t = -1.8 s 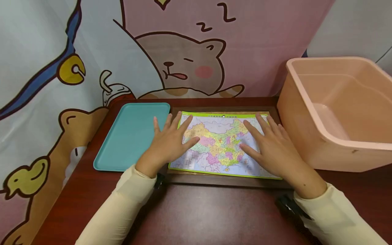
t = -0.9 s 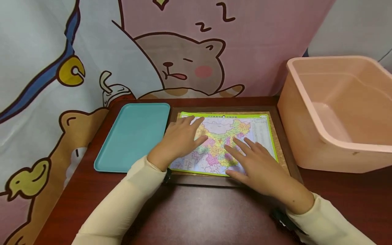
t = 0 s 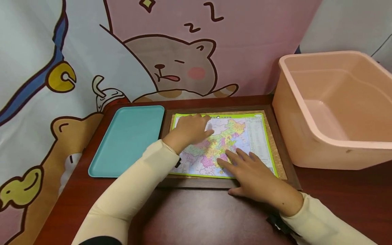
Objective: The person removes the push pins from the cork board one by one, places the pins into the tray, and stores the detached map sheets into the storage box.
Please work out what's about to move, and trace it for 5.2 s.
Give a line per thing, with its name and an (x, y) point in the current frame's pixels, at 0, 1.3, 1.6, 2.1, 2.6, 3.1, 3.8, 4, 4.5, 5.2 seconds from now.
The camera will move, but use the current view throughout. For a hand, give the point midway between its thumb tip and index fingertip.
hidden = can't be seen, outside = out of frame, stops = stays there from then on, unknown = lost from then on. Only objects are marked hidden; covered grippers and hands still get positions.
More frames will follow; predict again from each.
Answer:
left hand: (216, 125) (223, 120) stops

